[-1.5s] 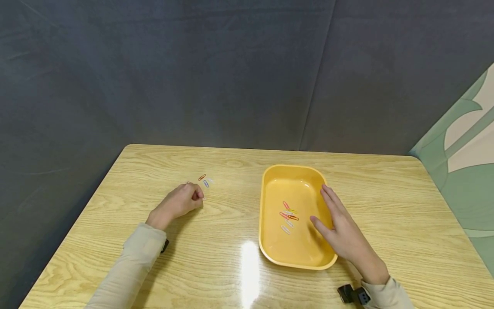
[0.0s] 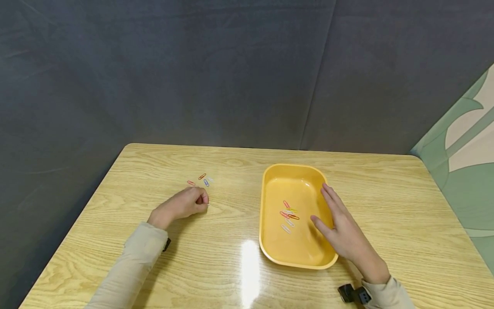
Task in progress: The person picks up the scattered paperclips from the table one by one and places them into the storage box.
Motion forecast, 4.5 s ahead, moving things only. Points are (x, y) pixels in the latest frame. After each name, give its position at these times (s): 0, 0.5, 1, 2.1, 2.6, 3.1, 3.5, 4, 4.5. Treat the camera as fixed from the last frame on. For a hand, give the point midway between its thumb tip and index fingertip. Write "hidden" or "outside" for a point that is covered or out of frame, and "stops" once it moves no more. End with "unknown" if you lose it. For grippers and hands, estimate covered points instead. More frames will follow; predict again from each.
white paperclip: (207, 204) (209, 202) (214, 195) (237, 191) (252, 192) (264, 198) (274, 200) (282, 204) (288, 211)
left hand: (211, 207) (214, 204) (219, 199) (244, 193) (259, 194) (272, 199) (282, 202) (290, 205) (295, 213)

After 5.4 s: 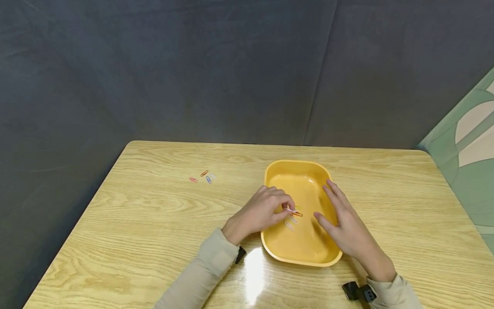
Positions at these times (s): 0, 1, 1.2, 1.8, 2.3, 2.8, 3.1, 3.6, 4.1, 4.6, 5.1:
white paperclip: (291, 210) (292, 209) (295, 220) stops
left hand: (298, 213) (299, 211) (299, 211) (298, 207) (293, 203) (279, 198) (267, 194) (248, 189) (236, 186) (223, 184) (214, 182)

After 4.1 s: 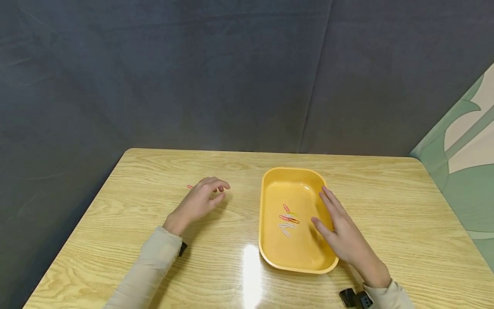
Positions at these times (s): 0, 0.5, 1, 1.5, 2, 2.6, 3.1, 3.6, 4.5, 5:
pink paperclip: (190, 186) hidden hidden hidden (191, 188) (192, 190) (192, 191) (197, 191) (214, 190) (234, 193)
left hand: (233, 192) (220, 191) (211, 189) (201, 189) (197, 192) (196, 193) (197, 194) (203, 193) (221, 193) (240, 195)

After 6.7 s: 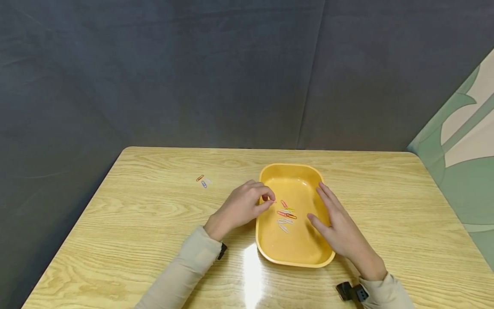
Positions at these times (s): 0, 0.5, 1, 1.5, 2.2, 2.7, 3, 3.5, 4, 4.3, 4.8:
pink paperclip: (273, 201) (279, 205) (282, 209) (282, 211) (282, 211) (285, 213) (285, 214) (285, 214) (282, 216) stops
left hand: (279, 202) (286, 206) (289, 211) (289, 212) (289, 211) (293, 214) (293, 215) (293, 216) (293, 213) (286, 202) (262, 190)

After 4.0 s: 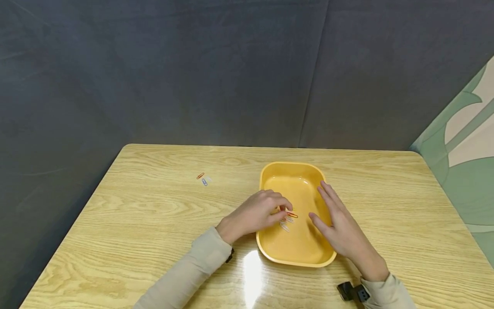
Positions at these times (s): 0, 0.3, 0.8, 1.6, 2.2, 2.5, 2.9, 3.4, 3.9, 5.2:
left hand: (294, 212) (287, 201) (263, 188) (240, 185) (227, 183) (221, 183) (216, 184) (213, 185) (210, 187) (216, 187)

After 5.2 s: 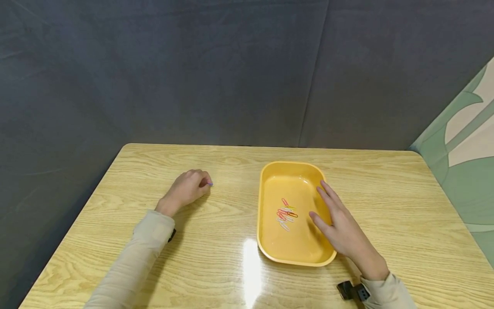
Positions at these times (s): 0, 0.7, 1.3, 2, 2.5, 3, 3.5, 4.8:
blue paperclip: (210, 185) (218, 183) (227, 183) (239, 186) (252, 189) (265, 191) (279, 195) (295, 215)
left hand: (216, 187) (225, 186) (233, 186) (245, 187) (257, 190) (271, 192) (284, 198) (300, 217)

